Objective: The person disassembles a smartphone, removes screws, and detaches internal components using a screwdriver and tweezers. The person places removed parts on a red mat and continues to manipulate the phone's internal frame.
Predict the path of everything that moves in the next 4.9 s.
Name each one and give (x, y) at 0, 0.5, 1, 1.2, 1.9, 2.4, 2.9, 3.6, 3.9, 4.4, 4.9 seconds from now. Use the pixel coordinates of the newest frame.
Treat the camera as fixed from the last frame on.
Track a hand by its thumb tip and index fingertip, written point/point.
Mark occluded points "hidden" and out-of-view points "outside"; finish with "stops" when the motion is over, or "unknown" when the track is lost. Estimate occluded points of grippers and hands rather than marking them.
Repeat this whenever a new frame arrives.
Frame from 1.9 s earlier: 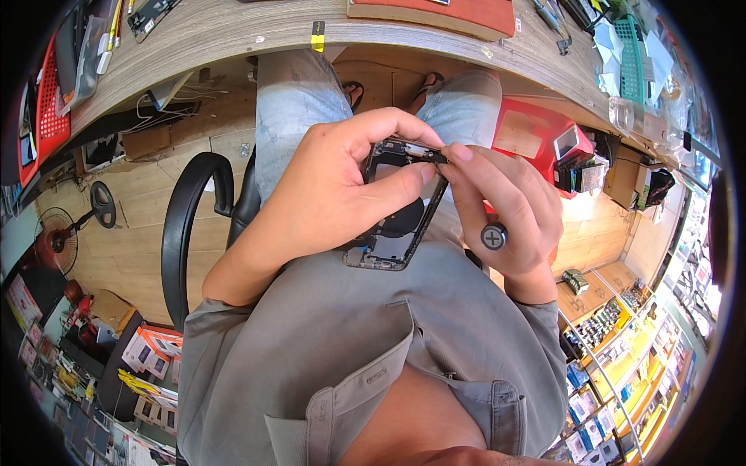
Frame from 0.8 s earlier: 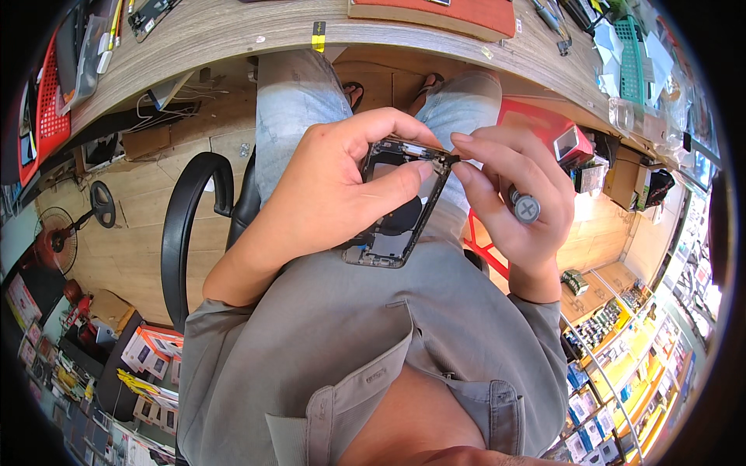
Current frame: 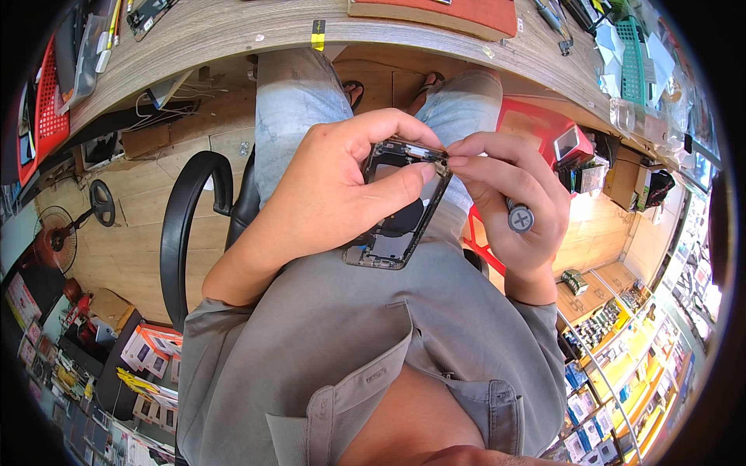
black screwdriver with silver cap: (519, 214) (526, 203) (503, 224) (501, 222) (495, 225) (491, 231) (509, 221) (524, 202) (524, 213) stops
left hand: (420, 174)/(432, 149) (427, 176)/(433, 150) (417, 175)/(432, 148) (415, 173)/(431, 147) (421, 160)/(430, 149) (423, 158)/(425, 144) (416, 159)/(422, 149) (423, 167)/(427, 152) (424, 170)/(427, 155) stops
right hand: (461, 170)/(460, 160) (458, 174)/(481, 141) (449, 166)/(466, 147) (446, 163)/(463, 144) (452, 164)/(461, 148) (455, 165)/(463, 149) (461, 164)/(470, 147) (452, 168)/(474, 149) (454, 173)/(476, 154) (460, 172)/(492, 143) (459, 173)/(496, 142)

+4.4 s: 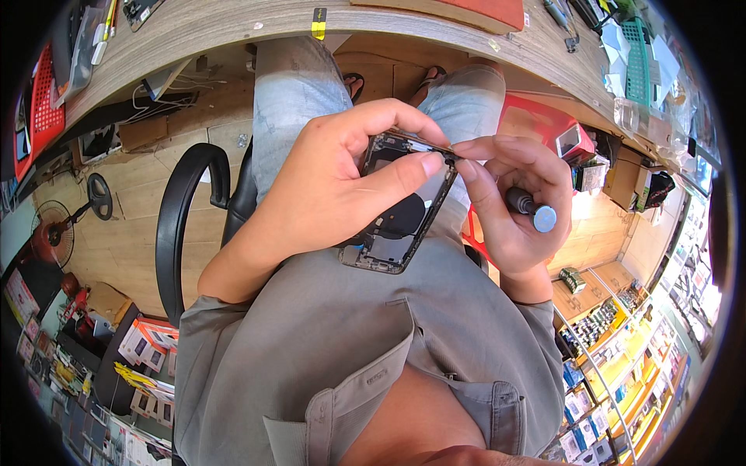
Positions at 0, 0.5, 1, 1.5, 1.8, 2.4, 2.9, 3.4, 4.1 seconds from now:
black screwdriver with silver cap: (532, 210) (530, 211) (527, 214) (528, 215) (527, 209) (497, 221) (475, 224) (460, 234) (479, 221)
tiny black phone part: (449, 155) (452, 155) (451, 154) (449, 156) (430, 140) (429, 119) (427, 116) (430, 119) (431, 123)
left hand: (429, 165)/(435, 141) (433, 164)/(441, 142) (431, 160)/(439, 140) (428, 158)/(433, 142) (417, 147)/(422, 128) (412, 123)/(416, 116) (413, 118)/(415, 113) (417, 122)/(418, 114) (419, 124)/(420, 118)
right hand: (463, 167)/(497, 137) (463, 167)/(502, 137) (458, 169)/(497, 136) (455, 171)/(489, 141) (462, 167)/(481, 140) (445, 160)/(452, 147) (438, 167)/(443, 156) (450, 185)/(440, 169) (430, 167)/(446, 152)

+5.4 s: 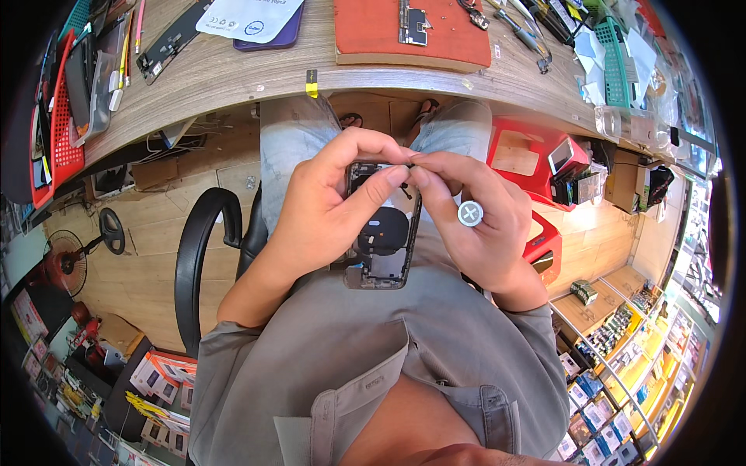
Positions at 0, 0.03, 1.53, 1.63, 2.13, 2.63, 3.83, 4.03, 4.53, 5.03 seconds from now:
open smartphone housing: (382, 226) (382, 227) (392, 248) (391, 246) (395, 236) stops
black screwdriver with silver cap: (470, 210) (470, 210) (510, 187) (509, 186) (498, 188) (505, 220) (508, 211) (505, 211) (501, 210) (497, 215)
tiny black phone part: (409, 165) (410, 166) (447, 173) (447, 172) (428, 180) (463, 180) (436, 185) (434, 184) (428, 186) (426, 185)
left hand: (399, 177)/(401, 156) (400, 179)/(402, 156) (411, 198)/(417, 175) (409, 198)/(416, 172) (412, 196)/(414, 164) (412, 201)/(416, 168) stops
right hand: (421, 175)/(420, 161) (421, 175)/(422, 161) (455, 180)/(453, 163) (453, 180)/(452, 165) (439, 190)/(440, 178) (463, 186)/(477, 172) (443, 198)/(446, 180) (440, 201)/(444, 181) (434, 203)/(438, 183) (435, 201)/(436, 181)

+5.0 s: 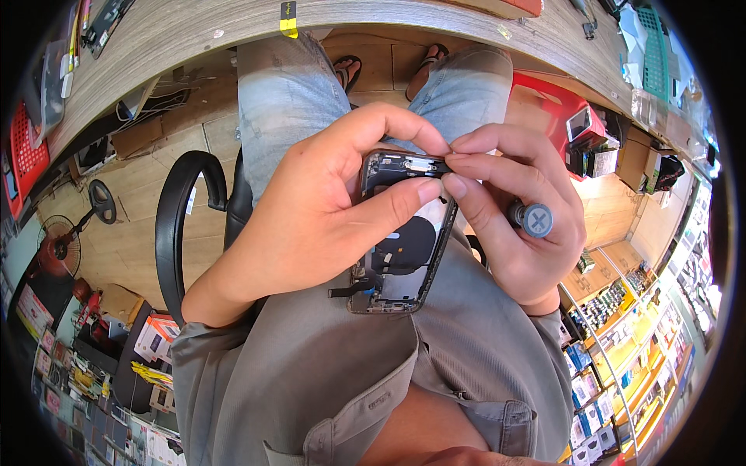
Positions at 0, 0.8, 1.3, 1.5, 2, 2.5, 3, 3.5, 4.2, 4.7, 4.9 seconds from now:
open smartphone housing: (402, 233) (401, 234) (401, 233) (401, 234) (401, 232) (399, 235) (396, 236) (394, 208) (374, 108) (365, 117) (366, 120)
black screwdriver with silver cap: (530, 218) (529, 213) (527, 215) (526, 218) (534, 212) (509, 230) (478, 245) (546, 137) (527, 66) (505, 5) hidden
tiny black phone part: (443, 167) (440, 168) (440, 169) (441, 170) (455, 170) (434, 176) (434, 168) (503, 64) hidden hidden hidden
left hand: (429, 191)/(437, 143) (428, 193)/(437, 146) (425, 194)/(435, 149) (427, 194)/(437, 148) (424, 192)/(433, 146) (424, 195)/(434, 145) (424, 195)/(433, 136) (412, 156)/(416, 103) (386, 60)/(378, 20) (379, 68)/(365, 24) (376, 72)/(367, 27)
right hand: (452, 187)/(458, 165) (452, 185)/(456, 166) (454, 186)/(454, 163) (456, 185)/(456, 165) (465, 184)/(469, 162) (456, 183)/(450, 164) (459, 187)/(458, 163) (505, 85)/(517, 66) (465, 34)/outside (447, 14)/outside unknown

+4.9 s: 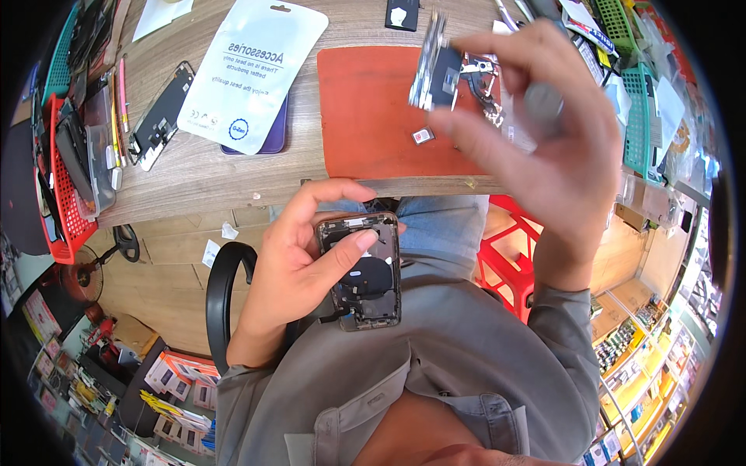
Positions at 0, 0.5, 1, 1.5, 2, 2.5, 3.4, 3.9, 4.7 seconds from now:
open smartphone housing: (362, 271) (358, 272) (368, 275) (369, 274) (370, 273) (372, 273) (376, 272) (386, 272) (360, 278)
black screwdriver with silver cap: (541, 105) (492, 214) (527, 155) (576, 120) (534, 88) (537, 187) (590, 172) (526, 172) (570, 144)
phone logic board: (435, 70) (369, 107) stops
black and silver flex cable assembly: (478, 75) (478, 75) (474, 80) (450, 62) (418, 40) (417, 104) stops
black phone speaker module: (493, 113) (493, 113) (493, 113) (493, 113) (492, 114) (491, 115) (537, 103) (479, 141) (483, 135)
left hand: (370, 237)/(365, 192) (360, 236)/(349, 195) (372, 242)/(370, 203) (376, 240)/(372, 198) (377, 239)/(376, 200) (380, 239)/(380, 201) (384, 239)/(382, 203) (394, 237)/(396, 203) (362, 246)/(360, 215)
right hand: (445, 100)/(467, 49) (442, 165)/(460, 122) (482, 121)/(498, 108) (507, 90)/(511, 86) (455, 56)/(462, 44) (483, 144)/(500, 111) (535, 131)/(550, 105) (493, 157)/(497, 126) (541, 125)/(542, 103)

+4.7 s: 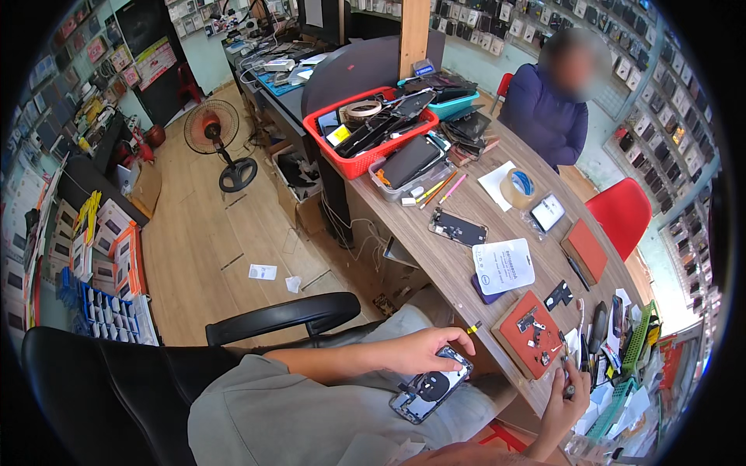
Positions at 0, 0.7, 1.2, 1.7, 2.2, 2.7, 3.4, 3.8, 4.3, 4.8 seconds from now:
open smartphone housing: (431, 384) (424, 388) (422, 386) (414, 379) (413, 375) (420, 379) (447, 399) (474, 399) (476, 393) (480, 393)
black screwdriver with silver cap: (569, 387) (570, 396) (573, 326) (547, 254) hidden hidden hidden (543, 407) (543, 404) (546, 421)
white accessories pouch: (504, 266) (504, 266) (504, 266) (507, 264) (484, 213) (490, 219) stops
left hand: (458, 368)/(471, 356) (447, 372)/(459, 358) (444, 369)/(455, 356) (435, 363)/(445, 351) (433, 361)/(445, 349) (440, 366)/(451, 352) (466, 385)/(475, 375) (490, 385)/(495, 376) stops
right hand: (562, 374)/(569, 364) (561, 375)/(567, 371) (551, 317)/(567, 304) (523, 266)/(539, 260) (517, 203)/(526, 219) (613, 314)/(605, 327) (544, 415)/(544, 412) (530, 388)/(543, 379) (535, 390)/(546, 382) (545, 406)/(553, 400)

